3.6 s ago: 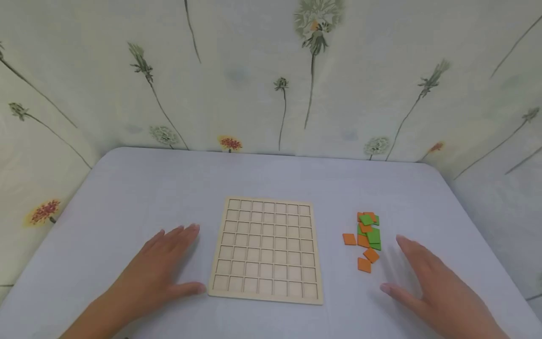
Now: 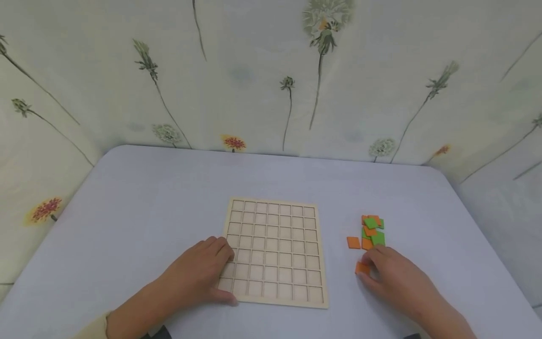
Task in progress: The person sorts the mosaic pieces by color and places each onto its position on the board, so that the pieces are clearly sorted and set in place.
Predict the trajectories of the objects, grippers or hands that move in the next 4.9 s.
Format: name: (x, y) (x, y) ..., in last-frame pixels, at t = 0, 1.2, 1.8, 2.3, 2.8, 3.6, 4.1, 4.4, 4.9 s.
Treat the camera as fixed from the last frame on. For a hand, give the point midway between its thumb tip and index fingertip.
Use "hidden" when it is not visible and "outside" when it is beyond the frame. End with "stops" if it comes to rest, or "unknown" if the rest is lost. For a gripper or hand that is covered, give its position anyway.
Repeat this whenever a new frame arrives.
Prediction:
orange square tile: (362, 269) (361, 272) (341, 252) (318, 235) (294, 228) (273, 221) (271, 219) (268, 220) (260, 219)
right hand: (368, 269) (369, 270) (350, 252) (328, 237) (302, 227) (284, 219) (282, 217) (278, 218) (271, 219)

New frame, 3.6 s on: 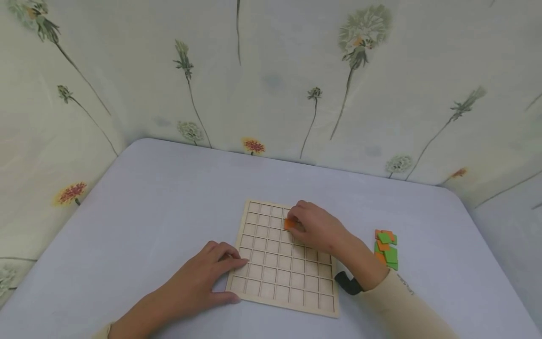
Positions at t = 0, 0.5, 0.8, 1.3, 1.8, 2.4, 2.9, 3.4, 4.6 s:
orange square tile: (290, 225) (288, 224) (284, 224) (277, 223) stops
right hand: (300, 224) (298, 223) (294, 223) (287, 223) (285, 221) (285, 223) (290, 227) (304, 231) (359, 243)

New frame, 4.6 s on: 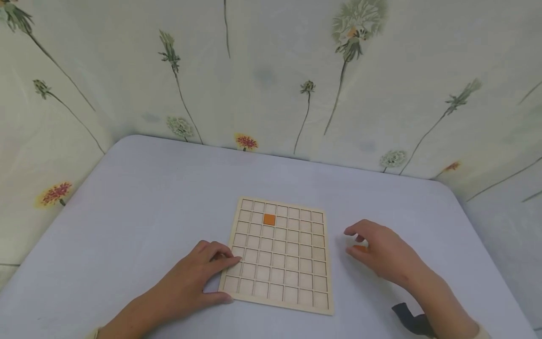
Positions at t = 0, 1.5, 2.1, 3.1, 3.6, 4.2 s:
orange square tile: hidden (361, 253) (361, 253) (357, 250) (357, 246) (349, 239)
right hand: (353, 240) (369, 251) (368, 251) (365, 249) (365, 245) (358, 239)

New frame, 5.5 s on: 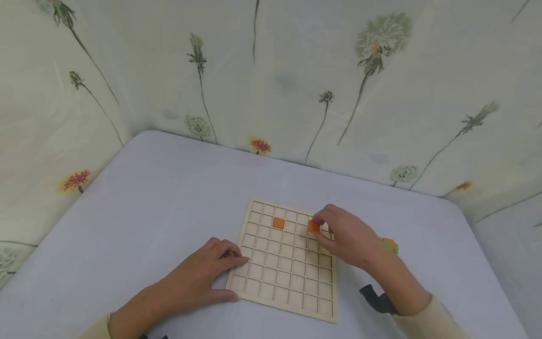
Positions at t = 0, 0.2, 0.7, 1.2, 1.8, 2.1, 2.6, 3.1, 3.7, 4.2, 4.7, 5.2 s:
orange square tile: (313, 227) (309, 225) (297, 224) (292, 225) stops
right hand: (323, 229) (319, 228) (307, 226) (303, 225) (302, 224) (303, 225) (306, 225) (313, 230) (330, 233) (340, 239) (357, 251) (368, 257)

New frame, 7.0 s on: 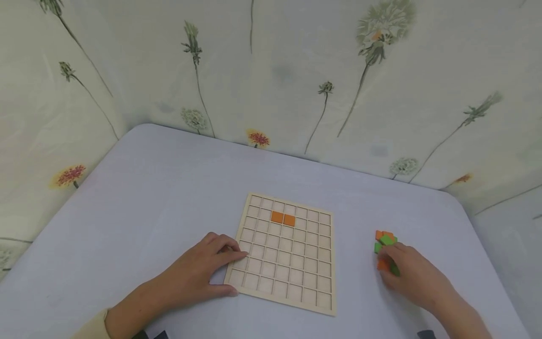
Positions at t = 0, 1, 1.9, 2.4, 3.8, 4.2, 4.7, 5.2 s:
orange square tile: (383, 265) (384, 266) (379, 261) (378, 261) (374, 259) stops
right hand: (386, 264) (389, 265) (383, 259) (384, 258) (379, 258) stops

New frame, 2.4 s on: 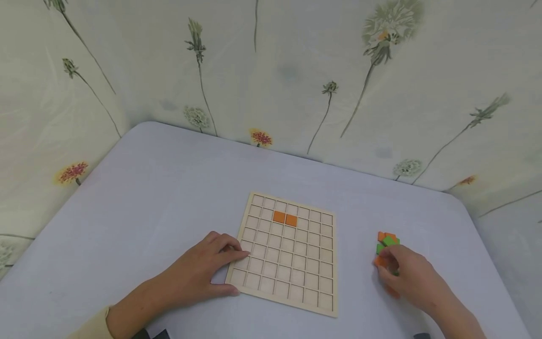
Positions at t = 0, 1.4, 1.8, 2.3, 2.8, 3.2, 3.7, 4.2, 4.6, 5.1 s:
orange square tile: (380, 263) (376, 261) (376, 262) (374, 262) (375, 260) (374, 261) (373, 260) stops
right hand: (386, 260) (381, 259) (381, 260) (378, 260) (378, 257) (379, 259) (376, 259) stops

